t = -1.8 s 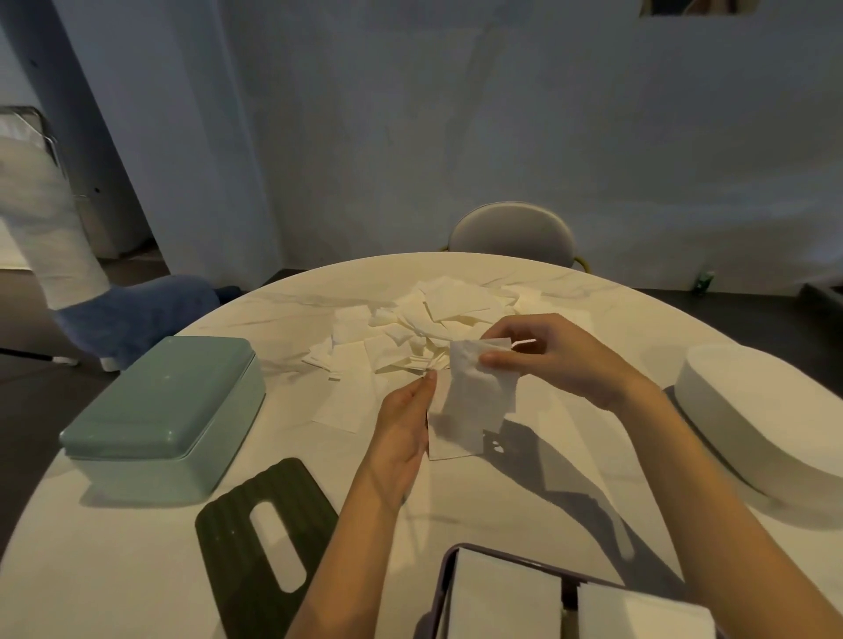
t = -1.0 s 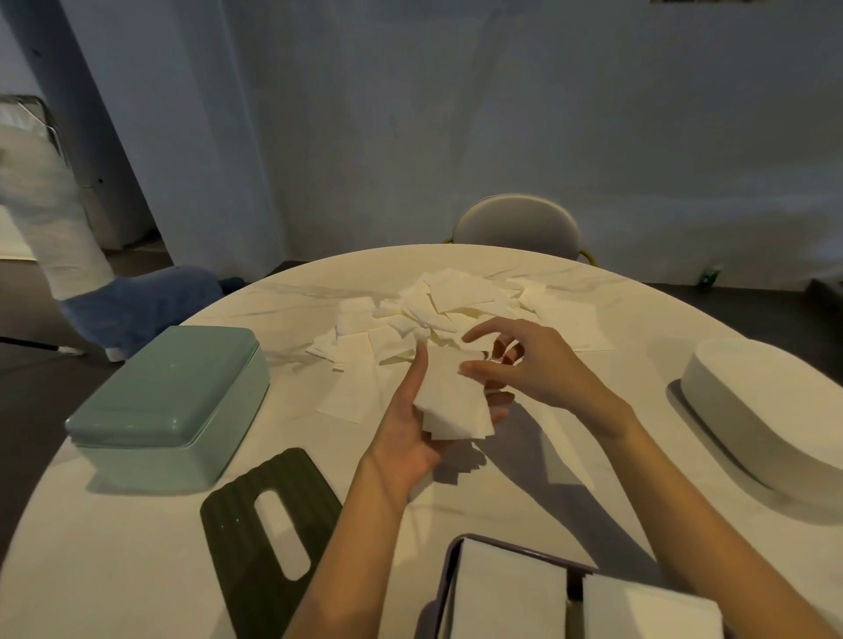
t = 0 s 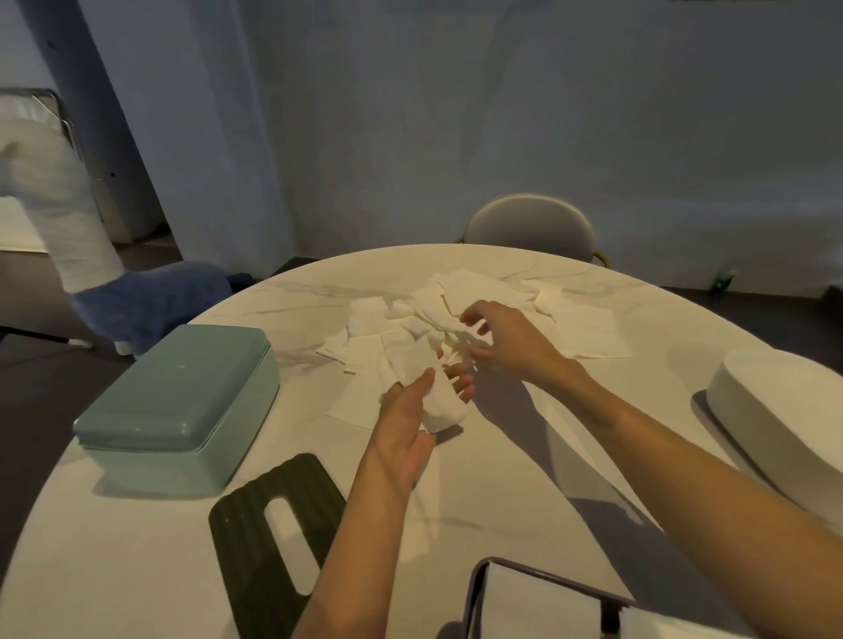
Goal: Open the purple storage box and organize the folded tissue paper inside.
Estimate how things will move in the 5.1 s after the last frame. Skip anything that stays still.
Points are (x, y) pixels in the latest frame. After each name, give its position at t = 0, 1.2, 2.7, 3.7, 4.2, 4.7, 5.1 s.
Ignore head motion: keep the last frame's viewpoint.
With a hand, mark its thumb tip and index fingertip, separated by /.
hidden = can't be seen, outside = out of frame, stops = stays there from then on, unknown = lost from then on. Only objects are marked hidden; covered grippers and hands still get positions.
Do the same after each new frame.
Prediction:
stack of folded white tissues: (428, 385) (466, 411) (453, 401) (445, 398) (465, 401) (474, 406) (466, 409)
left hand: (437, 370)/(450, 366) (448, 341)/(507, 370) (460, 359)/(473, 363) (440, 368)/(469, 368) (432, 346)/(484, 355) (435, 341)/(504, 372) (491, 378)/(507, 392)
right hand: (459, 345)/(462, 319) (468, 361)/(467, 346) (515, 329)/(512, 325) (489, 376)/(492, 362) (474, 368)/(482, 359) (483, 356)/(480, 355) (538, 371)/(549, 336)

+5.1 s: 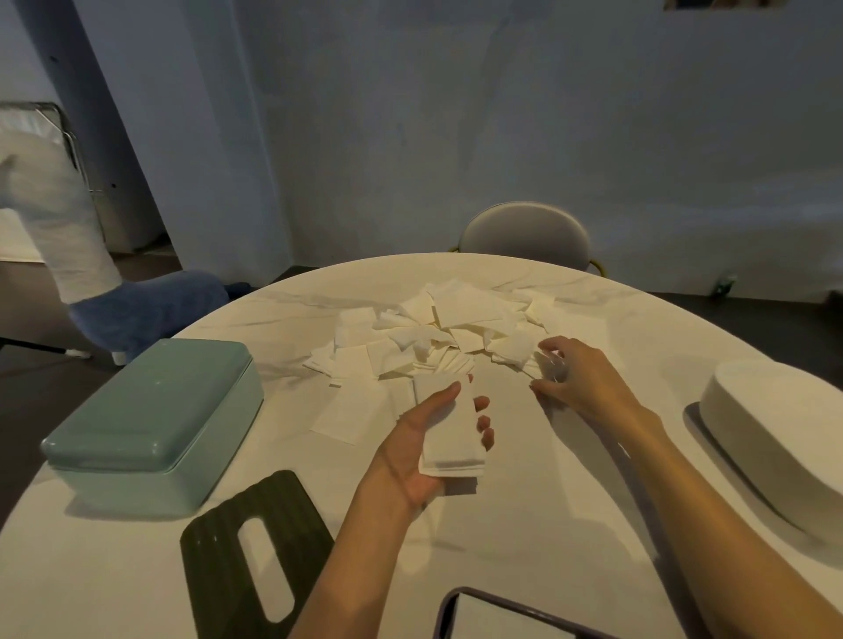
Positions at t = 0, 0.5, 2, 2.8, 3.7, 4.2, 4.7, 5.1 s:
stack of folded white tissues: (450, 426) (450, 427) (480, 430) (497, 428) (505, 457) (513, 460) (505, 458) (543, 441)
left hand: (475, 394)/(493, 408) (475, 393)/(483, 397) (465, 376)/(504, 397) (500, 444)/(488, 420) (483, 414)/(483, 414) (521, 473)/(514, 442) (491, 479)/(491, 458) (541, 494)/(536, 440)
right hand: (528, 384)/(540, 348) (548, 351)/(547, 342) (481, 371)/(468, 350) (523, 419)/(521, 402) (515, 499)/(518, 432) (547, 474)/(535, 444) (556, 491)/(550, 469) (642, 494)/(620, 449)

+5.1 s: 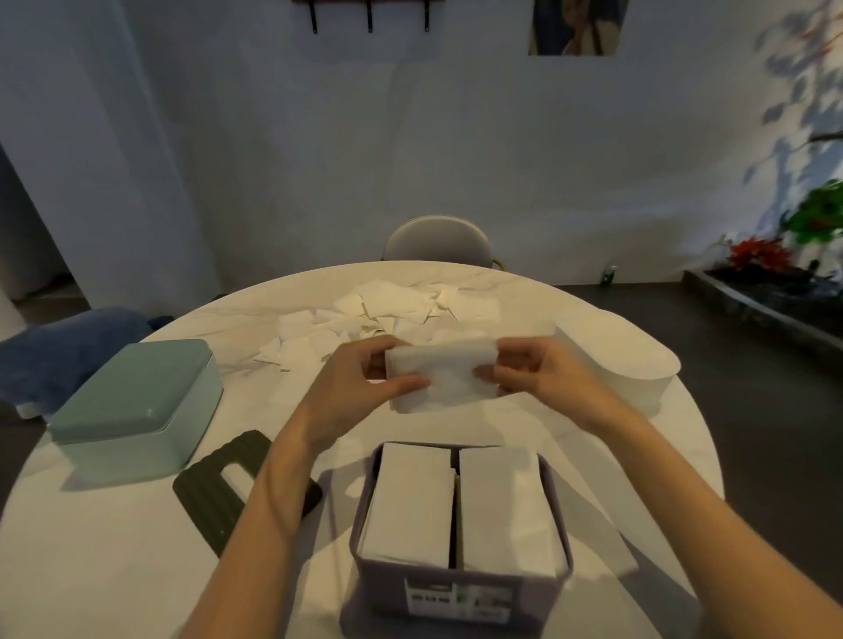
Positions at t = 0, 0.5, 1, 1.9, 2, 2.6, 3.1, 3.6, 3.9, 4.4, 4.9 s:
stack of folded white tissues: (443, 374) (504, 472) (501, 493) (504, 500) (503, 501) (526, 502) stops
stack of folded white tissues: hidden hidden hidden hidden hidden hidden (439, 364) (409, 374) (400, 404) (403, 412) (396, 362)
left hand: (426, 379)/(421, 351) (494, 492)/(465, 465) (508, 515)/(465, 460) (516, 552)/(506, 463) (514, 550)/(504, 465) (405, 384)/(404, 383) (387, 366)/(389, 363) (362, 331)/(406, 346) (377, 337)/(421, 357) (378, 349)/(416, 358) (382, 349)/(405, 356)
right hand: (481, 369)/(471, 351) (506, 411)/(497, 409) (487, 443)/(497, 426) (526, 554)/(509, 471) (527, 547)/(510, 472) (452, 381)/(436, 349) (449, 356)/(435, 352) (415, 334)/(405, 323) (410, 338)/(400, 320) (387, 378)/(385, 369) (404, 322)/(396, 315)

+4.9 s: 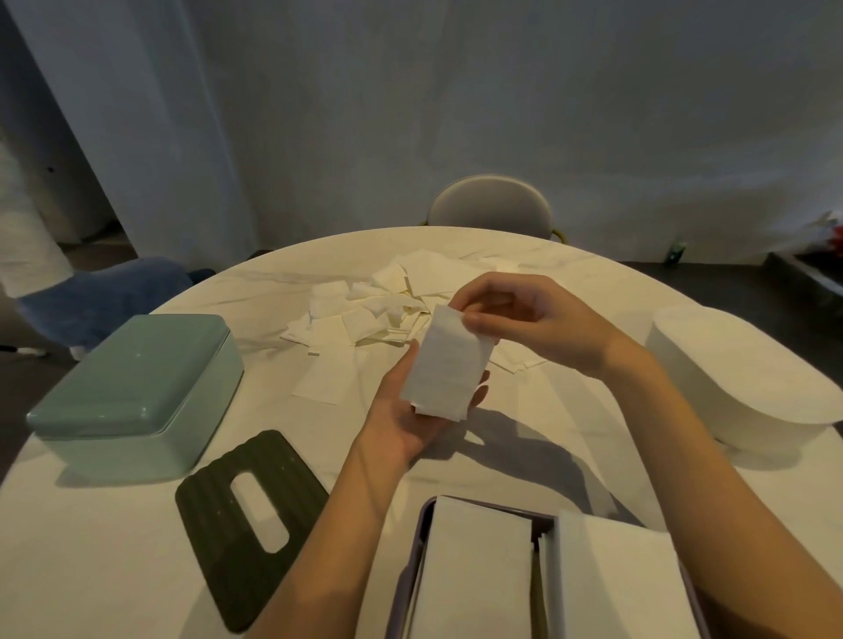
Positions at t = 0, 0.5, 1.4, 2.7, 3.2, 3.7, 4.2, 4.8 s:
stack of folded white tissues: (448, 365) (439, 379) (444, 381) hidden (414, 363) (415, 355) (406, 358) (438, 383)
folded white tissue: hidden (509, 342) (461, 330) (487, 259) (503, 308) (507, 270) (528, 369) (522, 379)
left hand: (429, 343)/(456, 352) (447, 354)/(480, 371) (438, 346)/(457, 347) unknown
right hand: (465, 318)/(454, 307) (502, 341)/(508, 316) (473, 321)/(466, 302) (522, 235)/(520, 226) (511, 251)/(502, 241) (539, 246)/(536, 241) (453, 346)/(458, 335) (457, 332)/(450, 335)

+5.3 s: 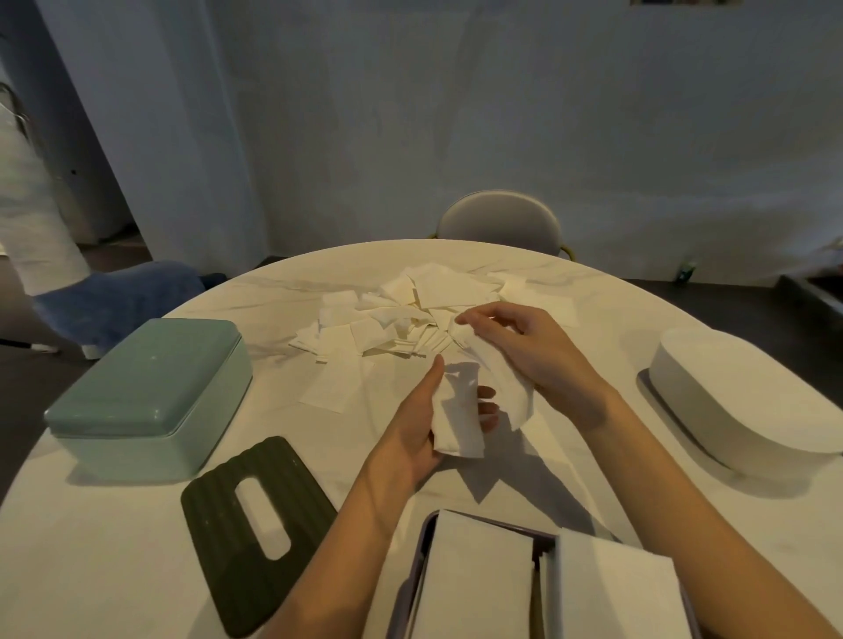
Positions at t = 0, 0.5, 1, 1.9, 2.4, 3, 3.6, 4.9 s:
stack of folded white tissues: (619, 589) (619, 589) (619, 589) (619, 589) (619, 589) (619, 589) (619, 589) (615, 624)
stack of folded white tissues: (457, 411) (471, 407) (468, 399) (450, 375) (449, 385) (453, 391) (476, 455) (477, 591)
folded white tissue: (501, 375) (477, 394) (473, 370) hidden hidden hidden hidden hidden
left hand: (448, 360)/(484, 378) (438, 351)/(486, 359) (446, 362)/(486, 376) (456, 374)/(440, 363) (408, 348)/(417, 356) (460, 370)/(440, 367) (474, 495)/(429, 426) outside/(514, 565)
right hand: (468, 309)/(460, 316) (456, 347)/(455, 339) (478, 330)/(470, 330) (465, 373)/(463, 359) (441, 417)/(451, 347) (469, 385)/(466, 362) (505, 414)/(491, 397) outside/(583, 582)

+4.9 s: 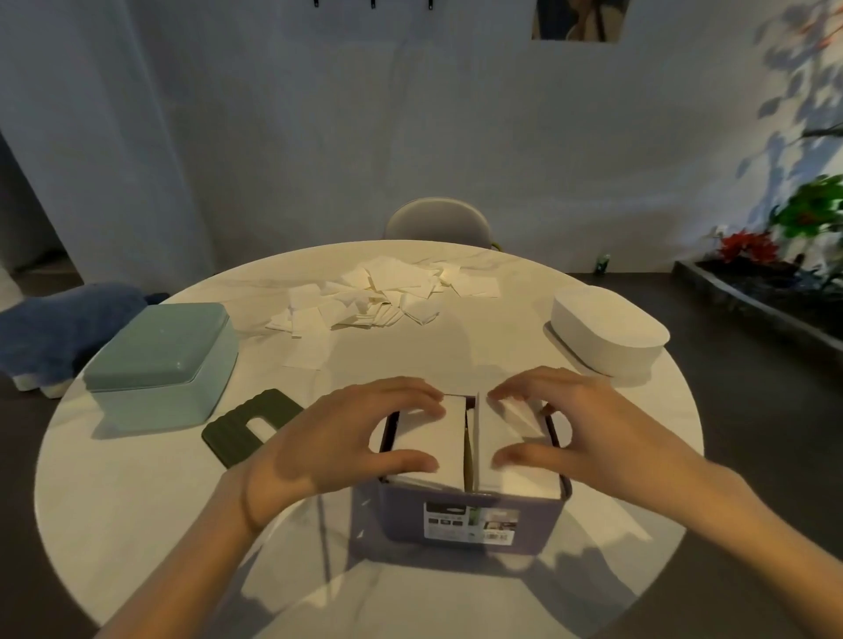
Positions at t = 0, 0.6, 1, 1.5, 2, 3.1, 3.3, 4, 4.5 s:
thin stack of folded white tissues: hidden hidden hidden (421, 305) (415, 306) (427, 377) (429, 369) (418, 360) (416, 343)
left hand: (442, 460)/(449, 407) (444, 467)/(448, 398) (433, 438)/(431, 399) (342, 354)/(325, 334) (321, 352)/(328, 332) (409, 345)/(425, 356) (413, 319)/(444, 345) (415, 369)/(405, 367) (399, 345)/(380, 336)
right hand: (499, 459)/(486, 401) (502, 458)/(476, 406) (502, 430)/(483, 394) (445, 345)/(445, 330) (423, 319)/(425, 317) (428, 358)/(426, 344) (428, 343)/(430, 332) (437, 354)/(442, 349) (430, 317)/(428, 314)

